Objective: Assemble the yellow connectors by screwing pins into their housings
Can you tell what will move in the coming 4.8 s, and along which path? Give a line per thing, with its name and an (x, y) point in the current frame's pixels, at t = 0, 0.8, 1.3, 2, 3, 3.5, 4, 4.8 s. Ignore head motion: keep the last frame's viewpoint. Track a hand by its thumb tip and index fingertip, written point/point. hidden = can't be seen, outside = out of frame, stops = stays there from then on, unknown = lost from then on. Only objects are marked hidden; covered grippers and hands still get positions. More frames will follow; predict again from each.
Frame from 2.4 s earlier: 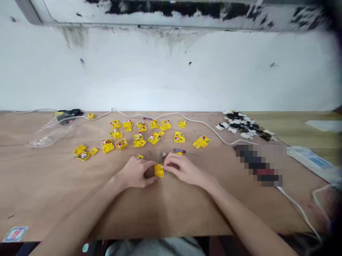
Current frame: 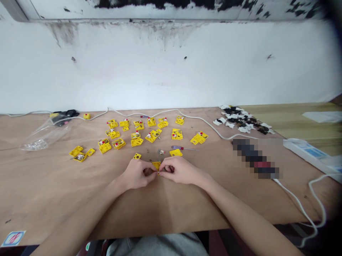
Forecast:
yellow connector housing: (156, 167) (153, 174) stops
screwdriver with red and blue handle: (181, 148) (181, 142) (173, 142) (180, 139) (173, 143) (159, 147) (164, 152) (162, 161)
small round metal part: (161, 151) (161, 151) (161, 151) (171, 146) hidden hidden hidden hidden
left hand: (155, 173)/(157, 174) (149, 180)/(146, 184) stops
right hand: (160, 174)/(162, 174) (179, 144)/(176, 142) (173, 142)/(176, 136) (180, 140)/(182, 132) (177, 139)/(181, 133) (164, 147)/(168, 143) (171, 145)/(174, 141) (165, 152)/(166, 147)

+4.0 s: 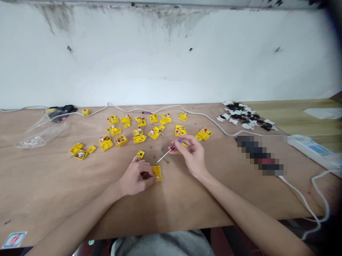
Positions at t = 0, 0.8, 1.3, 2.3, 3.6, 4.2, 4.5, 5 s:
screwdriver with red and blue handle: (170, 150) (168, 159) (167, 158) (167, 157) (166, 165) (163, 162) (163, 169) (161, 171)
right hand: (176, 143)/(179, 138) (170, 150)/(170, 144) (169, 149)/(169, 143) (169, 149)/(170, 142) (171, 162)/(170, 154) (163, 162)/(162, 152) (162, 171)/(163, 163) (165, 172)/(160, 167)

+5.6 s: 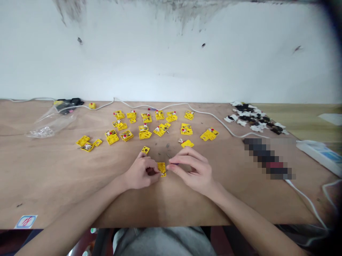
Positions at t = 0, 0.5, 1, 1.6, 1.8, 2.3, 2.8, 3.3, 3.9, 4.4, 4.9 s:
screwdriver with red and blue handle: (169, 166) (169, 166) (171, 166) (172, 166) (174, 165) (173, 167) hidden hidden hidden (174, 167) (200, 166)
right hand: (171, 166)/(169, 161) (174, 166)/(169, 159) (174, 165)/(169, 158) (176, 166)/(167, 157) (175, 165)/(173, 163) (175, 169)/(176, 167) (177, 176)/(180, 174) (179, 186)/(175, 179) (176, 173)/(178, 176) (174, 159)/(186, 162) (202, 167)/(201, 162)

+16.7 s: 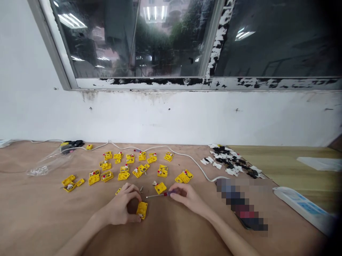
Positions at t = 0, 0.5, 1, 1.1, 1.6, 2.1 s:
yellow connector housing: (142, 210) (160, 208) stops
screwdriver with red and blue handle: (164, 194) (177, 184) (171, 188) (171, 189) (167, 195) (170, 198)
left hand: (139, 223)/(141, 205) (161, 223)/(158, 202) (163, 220)/(161, 202) (162, 220)/(161, 201) (162, 224)/(161, 201) (136, 194)/(139, 194)
right hand: (170, 194)/(169, 194) (184, 174)/(180, 175) (172, 182)/(171, 174) (173, 183)/(172, 175) (168, 191)/(166, 183) (158, 211)/(164, 199)

